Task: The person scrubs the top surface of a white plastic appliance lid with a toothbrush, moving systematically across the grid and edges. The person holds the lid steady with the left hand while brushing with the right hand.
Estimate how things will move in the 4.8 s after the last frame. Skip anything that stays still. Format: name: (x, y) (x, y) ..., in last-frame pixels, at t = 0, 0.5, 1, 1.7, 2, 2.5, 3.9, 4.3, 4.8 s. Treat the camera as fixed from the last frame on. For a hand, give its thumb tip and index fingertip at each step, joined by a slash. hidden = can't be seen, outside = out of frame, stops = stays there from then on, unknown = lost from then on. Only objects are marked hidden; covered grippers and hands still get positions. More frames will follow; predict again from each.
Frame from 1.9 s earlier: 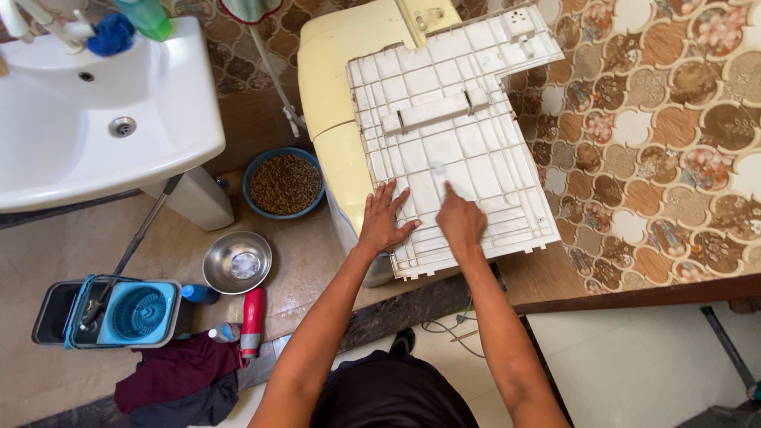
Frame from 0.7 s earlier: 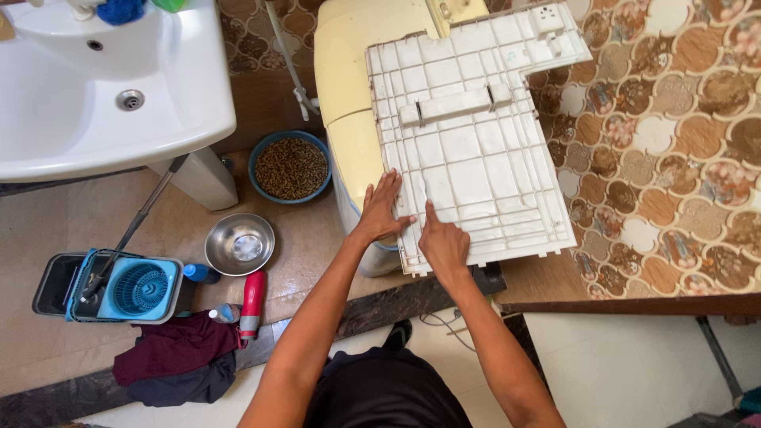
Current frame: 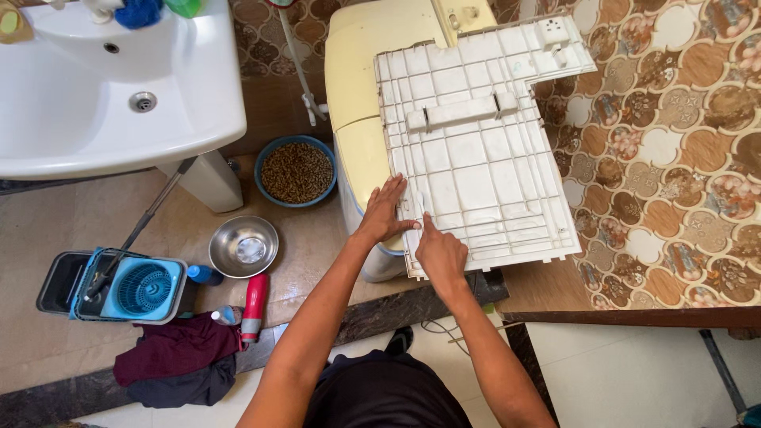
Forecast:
white and blue toothbrush: (423, 207) (418, 210) (419, 212) (408, 208) (409, 219) (409, 209) (404, 172) (399, 171) (399, 166)
left hand: (418, 228)/(402, 178) (416, 229)/(396, 175) (411, 241)/(396, 177) stops
right hand: (424, 226)/(425, 208) (421, 233)/(423, 214) (423, 237)/(424, 219) (410, 232)/(412, 213) (412, 239)/(412, 221) (410, 236)/(411, 218) (407, 192)/(407, 176) (402, 204)/(404, 181) (404, 191)/(403, 172)

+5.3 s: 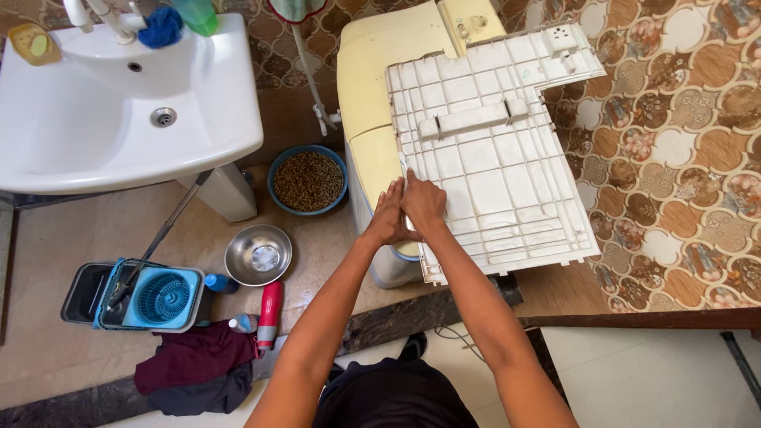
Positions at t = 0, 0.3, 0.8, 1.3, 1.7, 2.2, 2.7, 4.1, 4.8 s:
white and blue toothbrush: (407, 166) (414, 185) (416, 188) (424, 188) (425, 186) (426, 180) (441, 182) (430, 171) (430, 186)
left hand: (422, 243)/(400, 179) (418, 230)/(402, 173) (421, 232)/(404, 171) (422, 239)/(408, 177) (423, 238)/(410, 175) (425, 235)/(412, 176) (432, 228)/(408, 177) (419, 218)/(413, 170) (422, 214)/(413, 169)
right hand: (409, 185)/(411, 169) (418, 208)/(418, 190) (421, 208)/(421, 190) (419, 225)/(428, 195) (423, 213)/(428, 188) (420, 216)/(430, 188) (446, 203)/(446, 188) (432, 185)/(433, 170) (430, 209)/(434, 187)

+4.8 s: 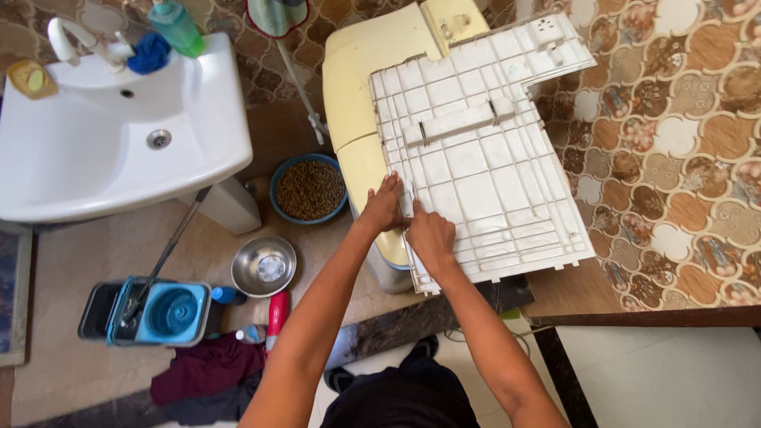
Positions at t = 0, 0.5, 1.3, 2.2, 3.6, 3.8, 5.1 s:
white and blue toothbrush: (414, 196) (414, 195) (411, 180) (417, 187) (431, 171) (433, 187) (436, 172)
right hand: (414, 220)/(418, 197) (417, 225)/(419, 202) (415, 207)/(416, 186) (420, 204)/(420, 190) (435, 190)/(436, 174) (436, 214)/(437, 190) (442, 206)/(441, 179)

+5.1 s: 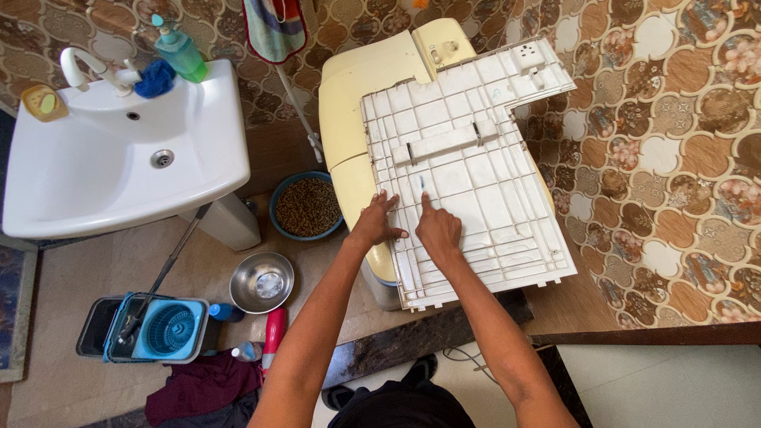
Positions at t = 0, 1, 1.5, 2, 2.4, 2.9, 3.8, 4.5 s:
white and blue toothbrush: (423, 188) (441, 204) (453, 198) (435, 186) (452, 183) (437, 186) (439, 180) (466, 193)
left hand: (406, 241)/(396, 195) (406, 239)/(397, 196) (409, 240)/(400, 199) (429, 226)/(403, 195) stops
right hand: (429, 221)/(428, 195) (437, 236)/(441, 209) (455, 221)/(455, 205) (435, 210)/(440, 193) (453, 215)/(454, 193) (444, 216)/(449, 190) (446, 208)/(446, 182) (467, 226)/(468, 205)

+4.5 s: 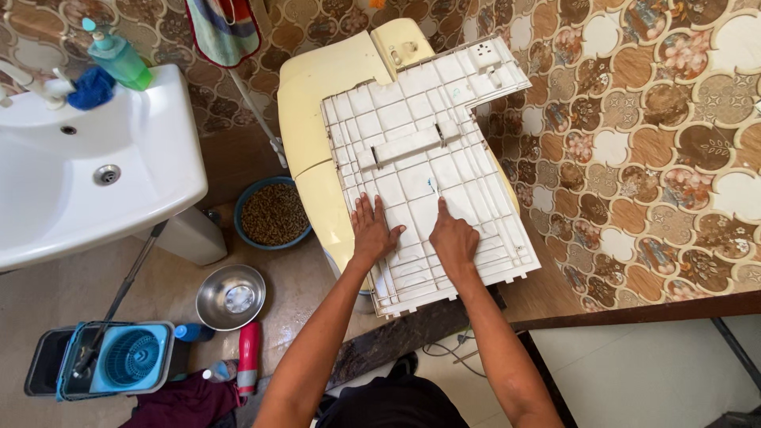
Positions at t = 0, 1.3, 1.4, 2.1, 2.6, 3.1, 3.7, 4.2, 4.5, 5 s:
white and blue toothbrush: (436, 193) (441, 187) (436, 180) (436, 188) (449, 191) (459, 186) (447, 160) (432, 171) (439, 176) (462, 188)
left hand: (403, 228)/(374, 198) (398, 233)/(387, 201) (403, 230)/(392, 194) (416, 253)/(405, 196) (415, 254)/(406, 197) (415, 253)/(407, 196) (416, 253)/(406, 196) (416, 252)/(406, 196) (418, 252)/(406, 195) (430, 233)/(416, 179)
right hand: (439, 225)/(439, 204) (449, 210)/(448, 192) (443, 205)/(440, 184) (443, 219)/(440, 192) (457, 218)/(456, 196) (465, 218)/(460, 195) (451, 190)/(451, 166) (443, 189)/(441, 174) (451, 197)/(446, 179) (464, 213)/(464, 197)

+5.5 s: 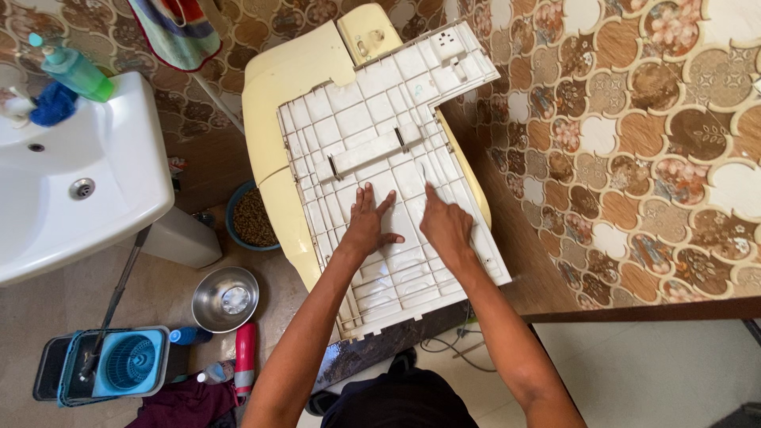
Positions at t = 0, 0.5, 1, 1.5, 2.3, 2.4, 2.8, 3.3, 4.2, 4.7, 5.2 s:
white plastic appliance lid: (380, 177) (382, 179) (383, 181) (382, 182) (380, 192) (378, 192) (375, 185) stops
white and blue toothbrush: (426, 178) (432, 166) (435, 195) (435, 190) (451, 196) (449, 200) (440, 176) (442, 191) (435, 189) (445, 197) (456, 192)
left hand: (403, 244)/(394, 192) (403, 244)/(394, 193) (403, 245)/(394, 193) (402, 243)/(393, 191) (411, 229)/(387, 203) (411, 227)/(381, 197) stops
right hand: (431, 204)/(430, 184) (438, 201)/(434, 172) (442, 226)/(441, 198) (442, 224)/(440, 195) (456, 222)/(453, 205) (455, 223)/(453, 204) (446, 208)/(444, 184) (447, 223)/(446, 196) (444, 225)/(443, 193) (459, 234)/(452, 207) (460, 228)/(460, 205)

